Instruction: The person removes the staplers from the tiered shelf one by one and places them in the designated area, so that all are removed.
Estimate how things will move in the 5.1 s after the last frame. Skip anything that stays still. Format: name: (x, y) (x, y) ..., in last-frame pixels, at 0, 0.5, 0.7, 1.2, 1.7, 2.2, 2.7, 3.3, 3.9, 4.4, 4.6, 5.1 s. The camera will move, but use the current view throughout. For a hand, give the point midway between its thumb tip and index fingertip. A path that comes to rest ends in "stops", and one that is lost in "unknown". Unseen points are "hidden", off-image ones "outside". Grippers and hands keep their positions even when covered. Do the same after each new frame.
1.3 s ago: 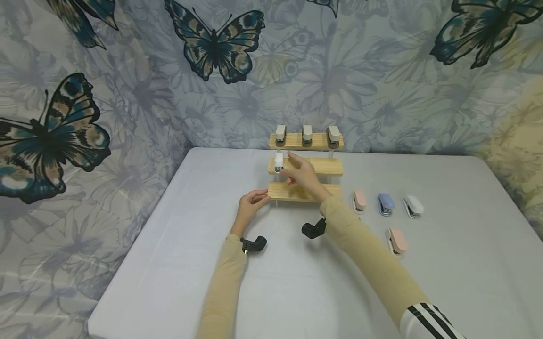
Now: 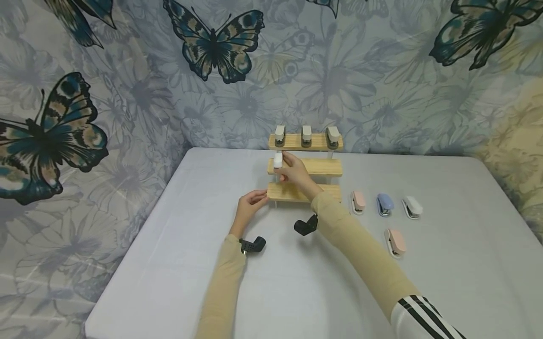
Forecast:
white mini stapler: (278, 161) (278, 162) (278, 163) (281, 165) (282, 167) (285, 168) (292, 170) (300, 173) (310, 175) (312, 178) (314, 178) (325, 183)
right hand: (286, 159) (286, 160) (286, 161) (289, 164) (288, 166) (293, 167) (299, 170) (306, 173) (316, 175) (318, 178) (320, 177) (331, 183)

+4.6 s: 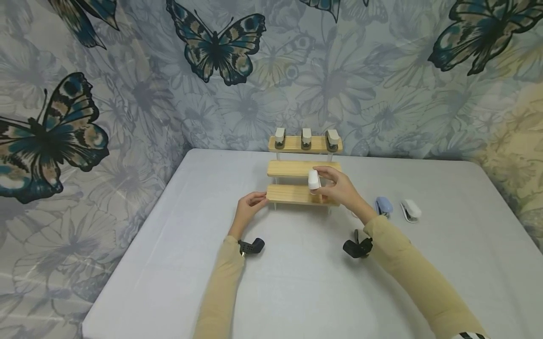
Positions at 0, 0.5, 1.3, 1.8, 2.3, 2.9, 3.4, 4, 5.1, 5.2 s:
white mini stapler: (314, 180) (324, 186) (347, 198) (365, 207) (379, 210) (397, 222) (409, 229) (425, 240) (429, 246) (429, 246)
right hand: (320, 179) (330, 185) (352, 198) (372, 209) (389, 211) (405, 220) (417, 227) (432, 238) (436, 244) (435, 245)

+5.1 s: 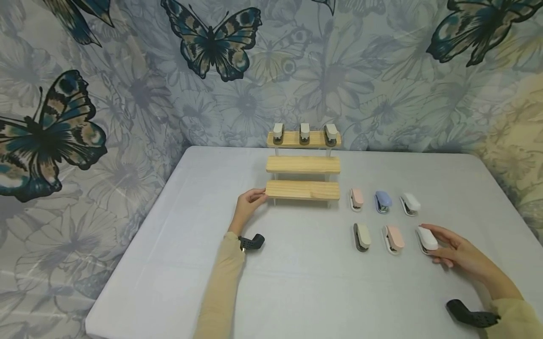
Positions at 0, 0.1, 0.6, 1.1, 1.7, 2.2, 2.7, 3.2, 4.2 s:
right hand: (434, 238) (434, 238) (433, 239) (433, 239) (445, 234) (450, 220) (405, 168) (370, 145) (339, 128)

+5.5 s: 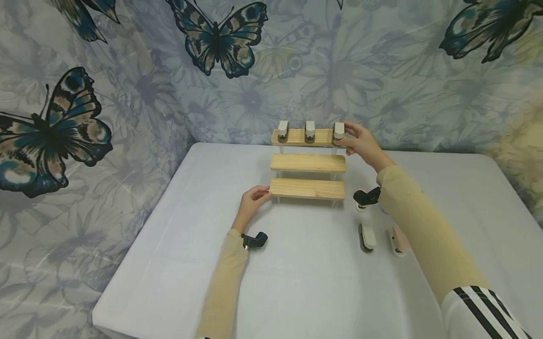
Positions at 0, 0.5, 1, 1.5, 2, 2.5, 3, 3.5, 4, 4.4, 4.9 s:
cream and gray stapler: (339, 132) (338, 134) (340, 140) (342, 152) (345, 173) (358, 202) (369, 227) (376, 258) (378, 271) (376, 274) (377, 281)
right hand: (346, 130) (346, 133) (348, 138) (350, 150) (352, 171) (367, 200) (377, 226) (384, 256) (386, 270) (385, 273) (387, 283)

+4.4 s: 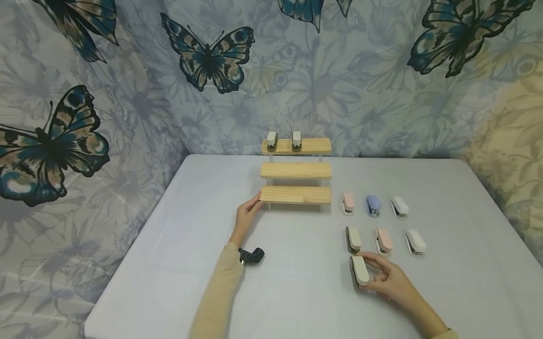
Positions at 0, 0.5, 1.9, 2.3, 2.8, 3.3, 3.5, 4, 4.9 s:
right hand: (368, 270) (371, 279) (367, 280) (368, 281) (368, 281) (368, 281) (369, 281) (369, 283) (370, 276)

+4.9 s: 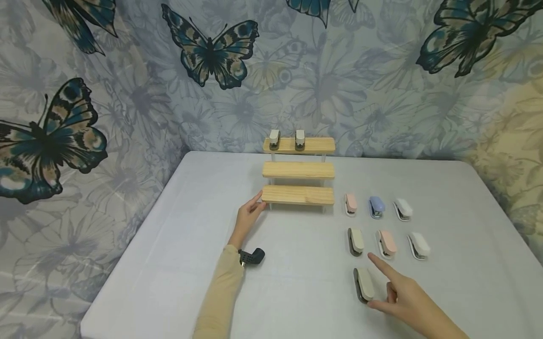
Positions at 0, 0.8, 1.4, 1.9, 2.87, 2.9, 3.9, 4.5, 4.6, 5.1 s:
right hand: (374, 280) (370, 206) (345, 156) (331, 137) (315, 138) (315, 138) (306, 137) stops

